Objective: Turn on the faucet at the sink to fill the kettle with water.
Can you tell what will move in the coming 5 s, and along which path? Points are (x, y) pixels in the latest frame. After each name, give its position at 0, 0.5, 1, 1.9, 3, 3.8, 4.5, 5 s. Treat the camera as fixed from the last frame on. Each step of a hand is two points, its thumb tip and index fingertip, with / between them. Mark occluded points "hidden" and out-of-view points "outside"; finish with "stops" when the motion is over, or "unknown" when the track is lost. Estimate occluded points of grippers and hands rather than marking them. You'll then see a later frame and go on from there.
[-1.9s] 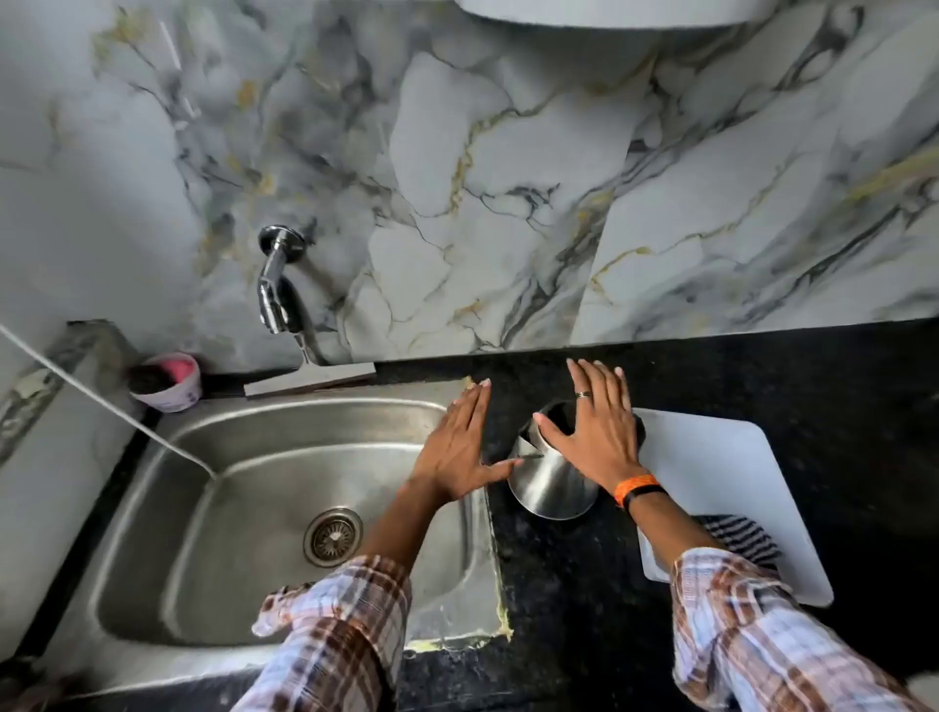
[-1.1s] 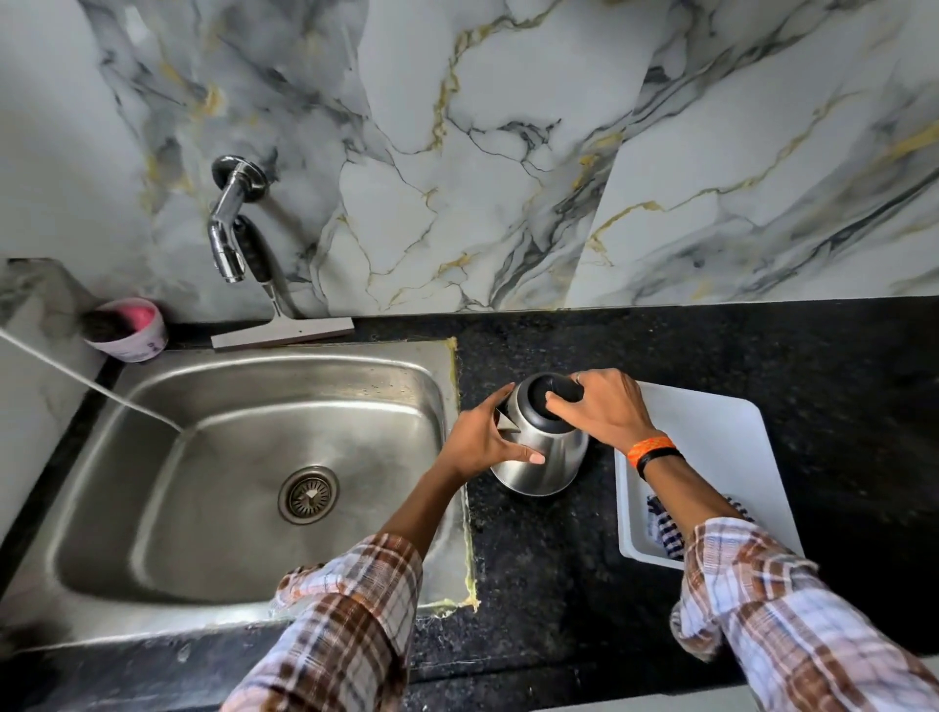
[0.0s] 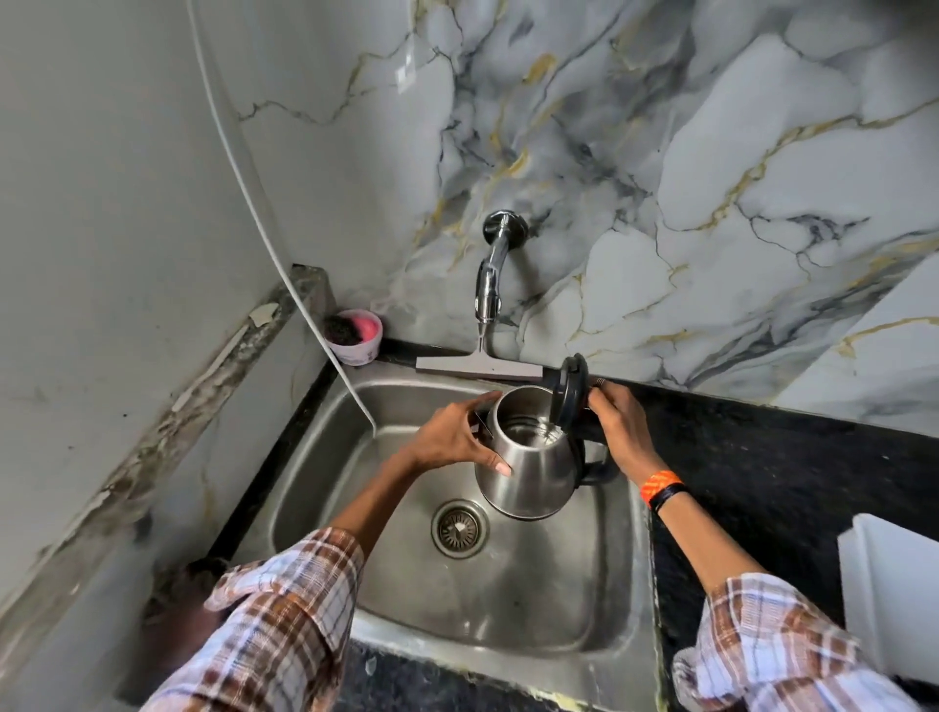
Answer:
steel kettle with black lid and handle: (533, 452) (513, 390) (492, 383) (483, 393) (488, 397) (497, 400) (521, 411) (544, 432)
left hand: (513, 476)/(512, 398) (478, 293)/(496, 302) (487, 316)/(503, 309) (489, 312)/(497, 304) (488, 316)/(496, 307) (488, 314)/(492, 306) (503, 306)/(479, 305) (496, 456)/(511, 391)
right hand: (585, 386)/(572, 410) (556, 332)/(556, 338) (534, 325)/(537, 325) (520, 336)/(523, 329) (528, 339)/(547, 358) (534, 342)/(554, 362) (568, 354)/(585, 373) (598, 374)/(617, 391)

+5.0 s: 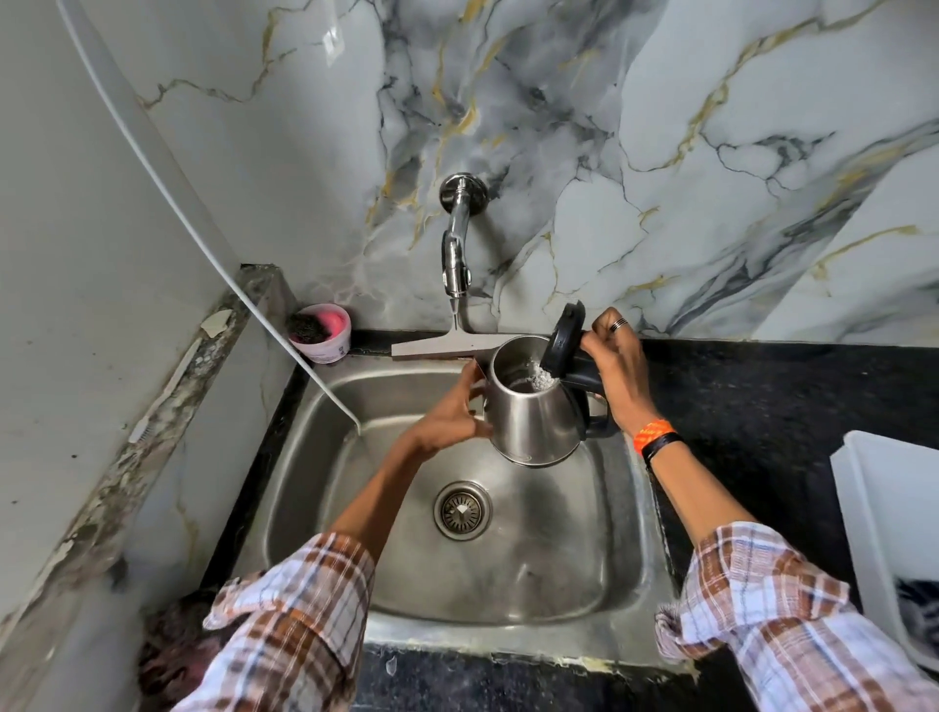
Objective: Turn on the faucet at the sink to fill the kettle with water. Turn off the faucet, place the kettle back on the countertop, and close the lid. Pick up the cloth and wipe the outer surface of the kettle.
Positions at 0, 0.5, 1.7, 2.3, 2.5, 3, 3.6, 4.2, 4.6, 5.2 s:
steel kettle with black lid and handle: (536, 402) (672, 458) (789, 518) (787, 516) (787, 516) (787, 516) (776, 503) (773, 506) (772, 512) (781, 511)
blue and white checkered cloth: (920, 614) (920, 614) (920, 614) (920, 614) outside (929, 632) (773, 541) (745, 545) (700, 508) (731, 487)
left hand: (490, 435)/(496, 366) (692, 512)/(633, 410) (839, 578)/(749, 468) outside outside/(919, 585) (905, 615)/(904, 573) (838, 568)/(750, 528) (826, 571)/(722, 526) (716, 498)/(710, 469) (732, 472)/(746, 450)
right hand: (584, 334)/(605, 348) (760, 391)/(752, 393) (832, 476)/(864, 471) outside outside outside (884, 460)/(853, 450) (862, 458)/(834, 453) stops

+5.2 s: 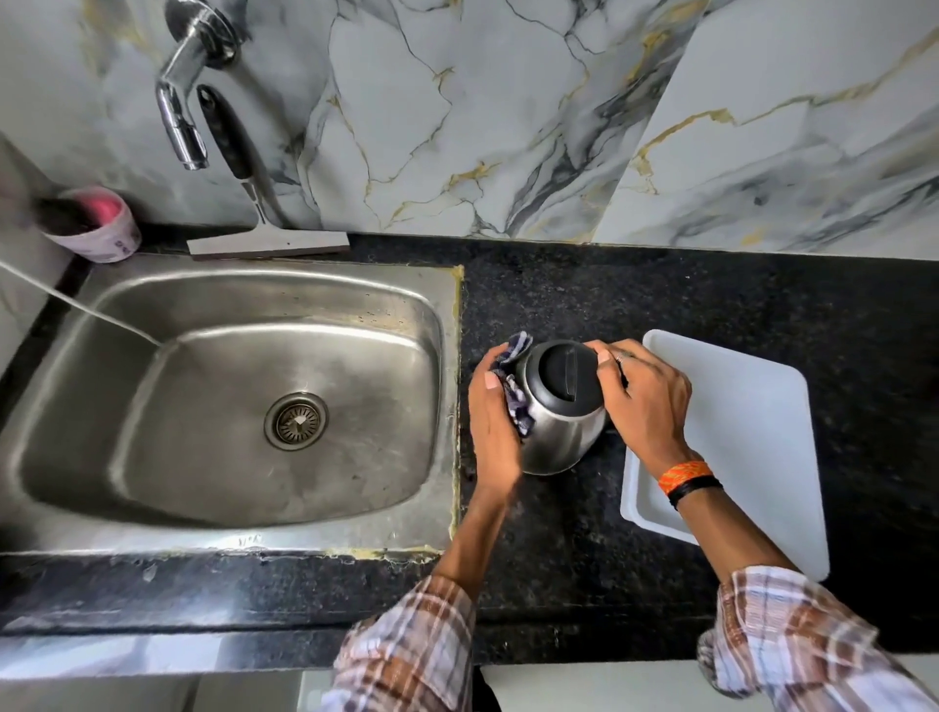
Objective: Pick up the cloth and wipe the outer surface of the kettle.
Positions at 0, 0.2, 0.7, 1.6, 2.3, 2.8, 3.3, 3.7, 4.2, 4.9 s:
blue and white checkered cloth: (514, 385) (497, 392) (492, 388) (505, 403) (522, 470) (536, 474) (614, 443) (577, 458) (568, 492) (738, 481)
left hand: (492, 367)/(515, 346) (493, 371)/(518, 358) (509, 352)/(533, 348) (499, 384)/(507, 361) (516, 475)/(488, 435) (589, 388)/(615, 344) (588, 386)/(616, 355) (596, 398)/(616, 349) (552, 514)/(546, 487) (707, 471)/(705, 443)
right hand: (611, 351)/(597, 350) (611, 350)/(596, 350) (563, 378)/(578, 329) (544, 393)/(552, 341) (569, 502)/(569, 471) (524, 466)/(567, 471) (587, 433)/(618, 419) (602, 455)/(623, 419) (577, 486)/(589, 470) (741, 459)/(772, 426)

